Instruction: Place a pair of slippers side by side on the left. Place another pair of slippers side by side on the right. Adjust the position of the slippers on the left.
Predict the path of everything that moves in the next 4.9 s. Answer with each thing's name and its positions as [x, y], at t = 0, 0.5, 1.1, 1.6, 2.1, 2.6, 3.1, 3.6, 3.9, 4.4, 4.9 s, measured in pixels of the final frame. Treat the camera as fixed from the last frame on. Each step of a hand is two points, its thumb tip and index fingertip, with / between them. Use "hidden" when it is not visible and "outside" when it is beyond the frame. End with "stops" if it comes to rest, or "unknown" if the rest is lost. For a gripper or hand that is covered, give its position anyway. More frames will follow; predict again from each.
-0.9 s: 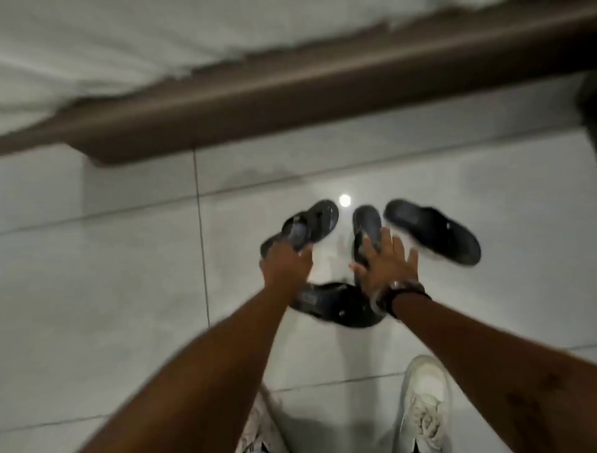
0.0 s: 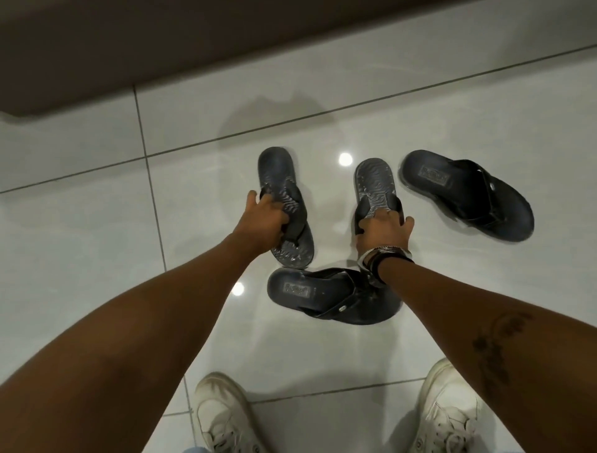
worn gray patterned flip-flop: [285, 207] [288, 207] [176, 230] [142, 251] [149, 254] [149, 254] [149, 254] [149, 254] [149, 254] [144, 248] [148, 240]
worn gray patterned flip-flop: [378, 213] [365, 204] [225, 206] [186, 243] stops
black flip-flop with silver stud: [334, 295] [334, 295] [334, 295] [334, 295] [334, 295] [315, 290] [385, 199] [407, 183] [422, 176] stops
black flip-flop with silver stud: [468, 195] [468, 195] [468, 195] [468, 195] [468, 195] [466, 191] [465, 168] [482, 174] stops
left hand: [282, 231]/[284, 224] [312, 222]/[300, 221] [181, 238]/[180, 239] [145, 264]/[144, 269] [203, 240]/[201, 249] [353, 277]/[344, 281] [438, 189]/[430, 196] [446, 184]/[448, 188] [374, 199]/[368, 200] [165, 243]/[159, 250] [151, 231]/[149, 233]
right hand: [361, 235]/[362, 229] [356, 227]/[354, 221] [208, 222]/[210, 227] [164, 258]/[160, 268] [242, 250]/[242, 236] [473, 226]/[465, 220] [458, 180]/[455, 176] [469, 187]/[463, 183] [438, 208]/[440, 194] [245, 262]/[250, 222] [255, 275]/[250, 223]

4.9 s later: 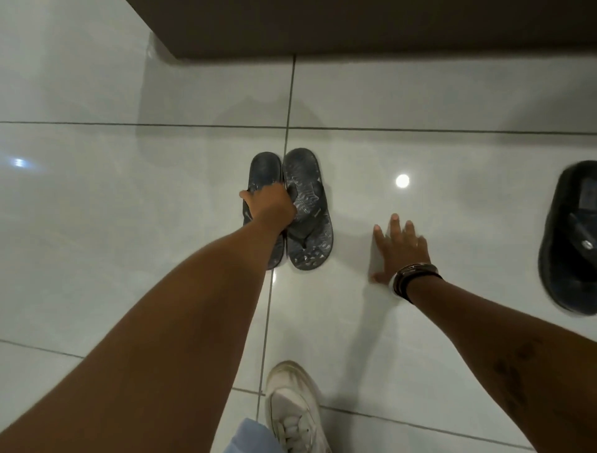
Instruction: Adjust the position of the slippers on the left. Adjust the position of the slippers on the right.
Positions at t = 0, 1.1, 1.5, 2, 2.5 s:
worn gray patterned flip-flop: [264, 209] [253, 181] [253, 181] hidden hidden
left hand: [285, 203]/[283, 204] [368, 173]/[337, 159] [521, 219]/[484, 184] [523, 243]/[489, 191] [544, 231]/[495, 190]
right hand: [369, 278]/[378, 224] [435, 220]/[448, 203] outside outside outside

